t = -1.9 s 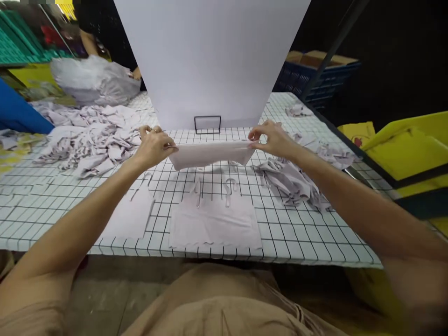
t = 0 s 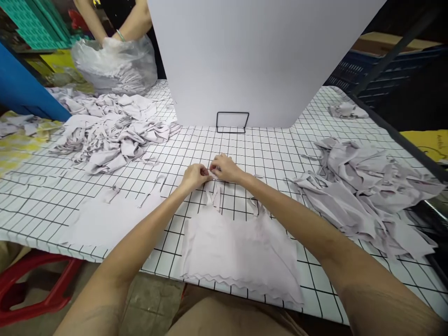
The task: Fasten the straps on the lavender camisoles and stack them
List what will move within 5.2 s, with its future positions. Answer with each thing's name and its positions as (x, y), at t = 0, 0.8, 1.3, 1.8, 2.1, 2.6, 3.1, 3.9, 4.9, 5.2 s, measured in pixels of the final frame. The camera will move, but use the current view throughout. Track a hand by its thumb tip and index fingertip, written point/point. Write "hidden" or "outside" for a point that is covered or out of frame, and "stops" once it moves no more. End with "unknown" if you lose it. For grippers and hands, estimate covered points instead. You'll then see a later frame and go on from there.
lavender camisole: (239, 253) (241, 252) (240, 264) (239, 266) (240, 256) (237, 255) (237, 255) (236, 256) (237, 248) (241, 253)
left hand: (213, 178)/(208, 176) (227, 176)/(225, 176) (225, 189)/(226, 186) (221, 207)/(220, 207) (216, 232)/(212, 223) (223, 233)/(219, 233) (222, 231)/(219, 235) (222, 231)/(219, 238) (211, 217)/(209, 207) (252, 206)/(250, 204)
right hand: (212, 171)/(211, 173) (226, 170)/(222, 171) (229, 184)/(226, 183) (220, 207)/(212, 208) (224, 214)/(221, 216) (225, 223)/(223, 228) (221, 225)/(222, 231) (222, 226)/(220, 232) (249, 177)/(249, 179) (251, 189)/(258, 190)

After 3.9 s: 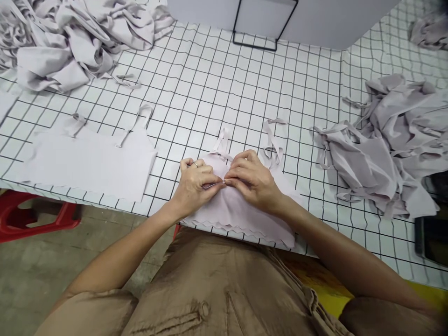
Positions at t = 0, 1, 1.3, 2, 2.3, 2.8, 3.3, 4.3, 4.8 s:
lavender camisole: (239, 207) (240, 200) (242, 203) (280, 223) (311, 249) (301, 242) (254, 211) (240, 203) (241, 203)
left hand: (225, 182)/(221, 189) (215, 166)/(213, 153) (273, 155)/(269, 152) (399, 142)/(352, 144) (428, 199)/(387, 206) (401, 215)/(358, 203) (261, 195)/(257, 190) (265, 191)/(262, 197) (266, 191)/(261, 197)
right hand: (227, 176)/(224, 183) (275, 116)/(273, 120) (269, 135)/(278, 136) (333, 178)/(334, 187) (405, 192)/(409, 179) (370, 207)/(362, 200) (304, 191)/(304, 194) (276, 189)/(273, 197) (277, 190)/(274, 198)

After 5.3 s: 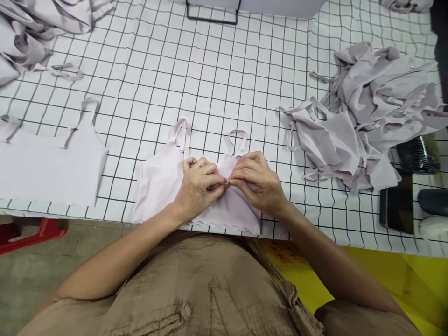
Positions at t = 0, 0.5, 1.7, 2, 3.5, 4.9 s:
lavender camisole: (200, 195) (200, 195) (210, 187) (200, 193) stops
left hand: (226, 180)/(224, 187) (227, 180)/(224, 187) (225, 189)/(227, 166) (176, 200)/(173, 165) unknown
right hand: (232, 177)/(230, 186) (232, 176)/(229, 186) (246, 128)/(234, 125) (247, 225)/(262, 186) unknown

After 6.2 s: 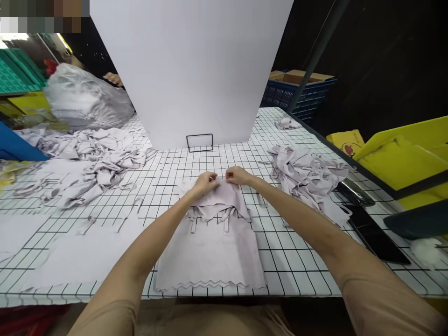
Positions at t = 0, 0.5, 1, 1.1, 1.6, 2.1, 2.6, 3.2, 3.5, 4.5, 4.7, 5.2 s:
lavender camisole: (218, 198) (206, 180) (202, 191) (200, 192) (197, 206) (207, 194) (219, 170) (211, 142) (203, 145) (196, 126) (197, 144) (209, 235)
left hand: (220, 184)/(220, 178) (213, 160)/(213, 160) (209, 154)/(211, 154) (213, 155)/(214, 155) (214, 153)/(213, 156) (199, 137)/(205, 150) (209, 126)/(209, 138) (163, 122)/(156, 132) (156, 118)/(150, 134) (144, 106)/(136, 104) (150, 136)/(145, 135) (159, 253)/(165, 253)
right hand: (225, 182)/(228, 180) (231, 162)/(233, 162) (222, 158)/(221, 155) (217, 170)/(214, 157) (213, 188)/(207, 175) (202, 161)/(206, 163) (216, 124)/(221, 133) (250, 117)/(248, 118) (248, 110)/(249, 127) (242, 107)/(247, 110) (243, 144)/(244, 146) (257, 243)/(250, 246)

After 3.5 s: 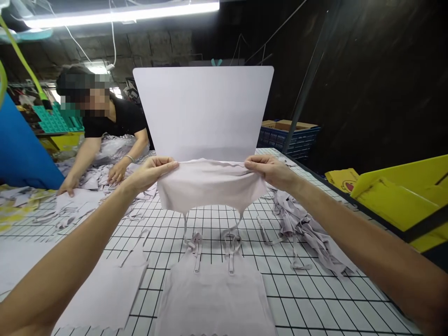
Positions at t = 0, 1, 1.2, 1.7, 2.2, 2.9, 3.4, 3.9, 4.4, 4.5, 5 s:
lavender camisole: (211, 184) (206, 167) (205, 181) (213, 271) (216, 291) (217, 293) (217, 290) (216, 294) (218, 298) (216, 297) (208, 294)
left hand: (180, 164)/(173, 174) (169, 153)/(163, 151) (170, 174)/(165, 172) (164, 289)/(169, 290) (168, 318)/(184, 311) (171, 314)/(184, 310) (170, 314)/(183, 311) (169, 310)/(182, 307) (181, 269)/(191, 264) (177, 255)/(182, 251) (184, 224)/(186, 227)
right hand: (243, 162)/(245, 171) (241, 156)/(245, 158) (242, 183)/(244, 184) (263, 283)/(255, 286) (271, 325)/(264, 322) (272, 328)/(272, 332) (273, 314)/(274, 324) (276, 324)/(273, 328) (181, 236)/(189, 234) (182, 233)/(187, 233) (194, 239)/(196, 244)

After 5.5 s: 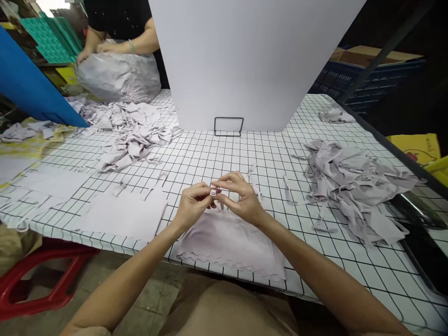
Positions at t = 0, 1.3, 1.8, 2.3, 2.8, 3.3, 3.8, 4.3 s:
left hand: (220, 193)/(220, 199) (204, 207)/(205, 206) (209, 212)/(213, 210) (214, 208)/(216, 211) (217, 197)/(217, 198) (215, 210)/(222, 213) (216, 214)/(216, 214) (212, 220)/(208, 217)
right hand: (217, 192)/(209, 185) (218, 201)/(223, 206) (224, 200)/(227, 204) (223, 201)/(224, 201) (224, 236)/(221, 233) (218, 205)/(223, 212) (218, 214)/(212, 208) (214, 208)/(212, 211)

